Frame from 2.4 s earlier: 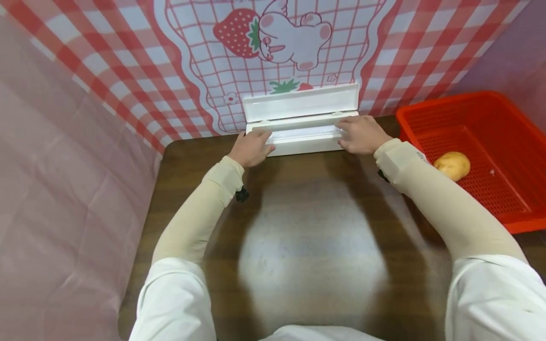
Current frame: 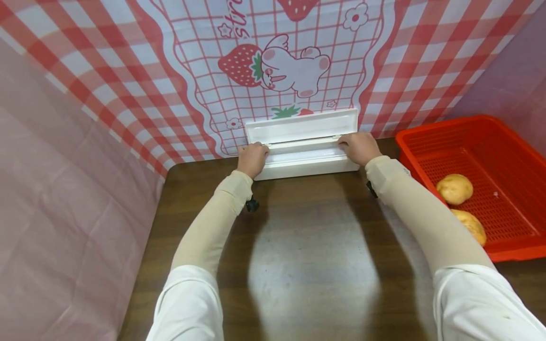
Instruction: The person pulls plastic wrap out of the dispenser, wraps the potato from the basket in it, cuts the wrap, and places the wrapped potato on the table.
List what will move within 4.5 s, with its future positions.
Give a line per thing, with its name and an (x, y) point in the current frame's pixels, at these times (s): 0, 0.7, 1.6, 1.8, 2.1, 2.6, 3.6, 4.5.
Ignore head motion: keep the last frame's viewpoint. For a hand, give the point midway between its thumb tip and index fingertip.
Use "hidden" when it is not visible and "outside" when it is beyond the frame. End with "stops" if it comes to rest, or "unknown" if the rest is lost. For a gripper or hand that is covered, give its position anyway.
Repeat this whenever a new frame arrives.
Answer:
clear plastic wrap sheet: (304, 153) (304, 152) (302, 151) (303, 151) (303, 151) (304, 150) (305, 146) (304, 143)
left hand: (273, 154) (267, 152) (265, 147) (268, 145) (267, 144) (265, 143) (265, 135) (263, 130)
right hand: (343, 144) (349, 139) (349, 137) (350, 135) (350, 136) (351, 133) (353, 127) (354, 120)

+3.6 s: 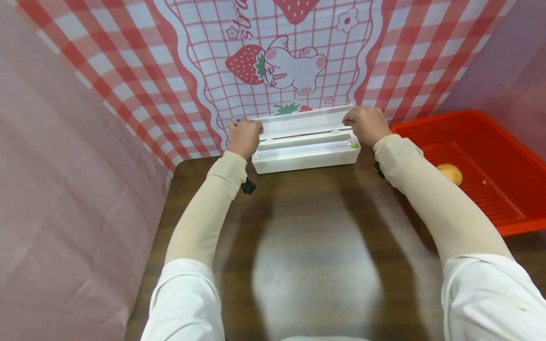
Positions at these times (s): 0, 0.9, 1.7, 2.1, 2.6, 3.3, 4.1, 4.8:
clear plastic wrap sheet: (305, 138) (304, 135) (304, 131) (303, 129) (303, 128) (303, 124) (303, 120) (304, 118)
left hand: (267, 130) (265, 125) (264, 119) (262, 117) (260, 114) (259, 108) (257, 100) (256, 95)
right hand: (349, 121) (349, 115) (350, 107) (352, 104) (352, 100) (354, 93) (358, 85) (360, 79)

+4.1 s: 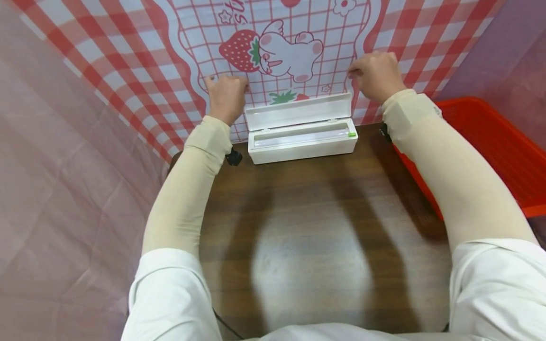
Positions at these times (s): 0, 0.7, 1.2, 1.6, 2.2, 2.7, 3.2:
clear plastic wrap sheet: (299, 110) (301, 107) (299, 105) (299, 103) (299, 99) (300, 96) (299, 94)
left hand: (252, 89) (251, 84) (250, 81) (248, 77) (247, 69) (244, 65) (240, 62)
right hand: (356, 73) (357, 66) (356, 62) (356, 57) (358, 49) (359, 45) (360, 38)

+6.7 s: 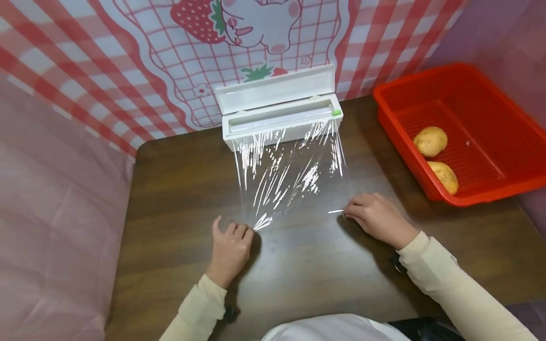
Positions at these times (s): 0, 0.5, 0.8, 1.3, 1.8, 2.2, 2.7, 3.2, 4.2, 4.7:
left hand: (252, 231) (250, 233) (251, 232) (255, 236) (261, 240) (261, 240) (260, 241) (253, 236) (234, 227) (234, 227)
right hand: (349, 215) (337, 217) (343, 217) (348, 221) (351, 225) (354, 226) (356, 227) (365, 221) (453, 171) (452, 175)

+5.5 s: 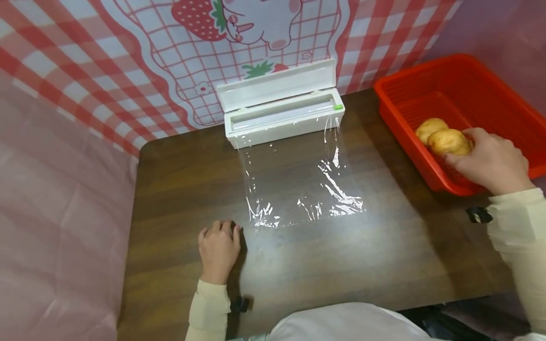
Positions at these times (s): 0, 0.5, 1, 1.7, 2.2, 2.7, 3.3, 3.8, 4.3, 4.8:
yellow potato: (450, 144) (450, 134) (433, 135) (394, 143) (375, 149) (362, 153) (344, 165) (329, 172) (315, 178) (302, 189)
left hand: (240, 224) (240, 224) (240, 224) (240, 225) (240, 225) (240, 225) (241, 225) (240, 225) (241, 224) (259, 220)
right hand: (459, 144) (457, 135) (439, 136) (399, 146) (381, 150) (367, 154) (350, 166) (334, 172) (320, 180) (307, 189)

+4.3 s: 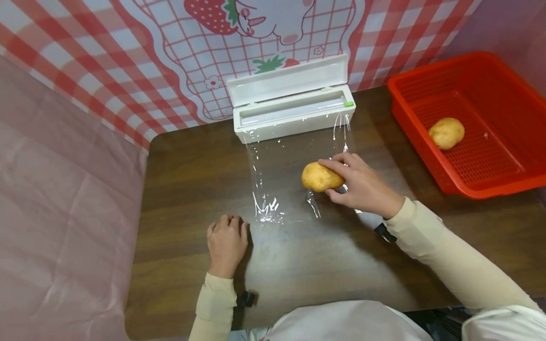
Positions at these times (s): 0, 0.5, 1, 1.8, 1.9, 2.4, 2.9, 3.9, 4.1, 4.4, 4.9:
clear plastic wrap sheet: (299, 169) (299, 169) (303, 171) (306, 170) (307, 170) (307, 170) (305, 168) (306, 165) (305, 162) (302, 161) (300, 156)
yellow potato: (323, 176) (310, 186) (308, 192) (308, 192) (308, 192) (306, 191) (306, 191) (307, 188) (307, 188) (307, 187) (305, 179)
left hand: (247, 220) (265, 216) (307, 222) (312, 214) (312, 212) (311, 208) (310, 206) (310, 193) (309, 192) (307, 188) (292, 170)
right hand: (328, 178) (315, 187) (312, 192) (313, 191) (312, 191) (313, 196) (314, 191) (312, 187) (312, 184) (310, 183) (311, 173)

